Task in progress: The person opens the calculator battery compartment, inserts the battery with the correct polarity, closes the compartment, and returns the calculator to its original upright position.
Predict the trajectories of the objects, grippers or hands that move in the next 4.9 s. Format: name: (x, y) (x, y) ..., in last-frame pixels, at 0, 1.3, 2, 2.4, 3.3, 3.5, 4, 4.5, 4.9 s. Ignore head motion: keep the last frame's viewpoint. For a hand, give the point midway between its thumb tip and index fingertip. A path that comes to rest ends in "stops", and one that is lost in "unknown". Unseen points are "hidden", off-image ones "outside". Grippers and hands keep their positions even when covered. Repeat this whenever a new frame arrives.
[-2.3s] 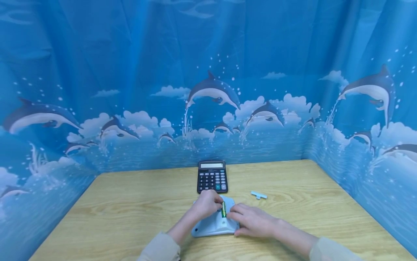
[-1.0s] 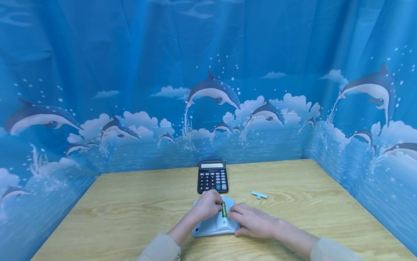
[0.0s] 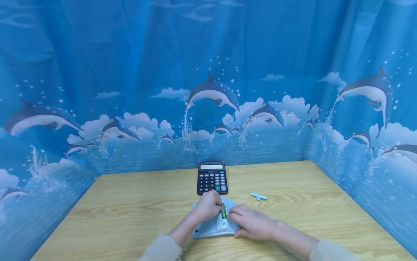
left hand: (222, 208) (220, 215) (215, 228) (210, 231) stops
right hand: (229, 228) (230, 226) (232, 225) (237, 216) (257, 199) stops

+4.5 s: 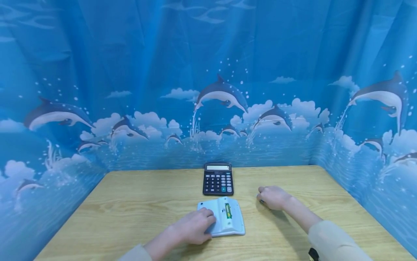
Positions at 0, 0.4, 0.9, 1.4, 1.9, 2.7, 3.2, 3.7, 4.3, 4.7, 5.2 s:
light blue battery cover: (263, 199) (262, 198) (256, 201) (243, 202) (231, 205) (227, 207) stops
right hand: (262, 202) (262, 202) (252, 199) (240, 201) (228, 205) (224, 208) stops

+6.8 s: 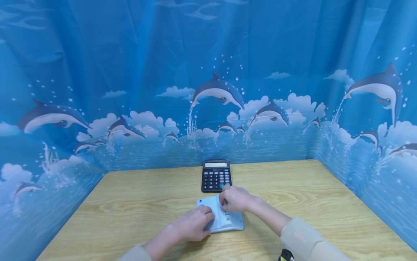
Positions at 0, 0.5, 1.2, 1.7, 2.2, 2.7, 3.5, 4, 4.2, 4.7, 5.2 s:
right hand: (221, 209) (222, 209) (226, 208) (225, 208) (225, 208) (225, 208) (228, 206) (234, 202) (233, 200) (234, 199) (235, 203)

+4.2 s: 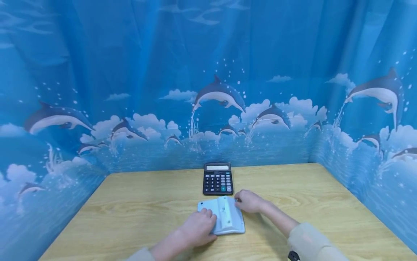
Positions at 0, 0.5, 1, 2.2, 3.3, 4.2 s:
light blue calculator: (221, 215) (221, 215) (218, 215) (218, 208) (206, 197) (183, 190)
left hand: (214, 231) (214, 232) (207, 229) (211, 211) (193, 192) (168, 190)
right hand: (234, 203) (235, 201) (236, 205) (238, 209) (226, 191) (198, 201)

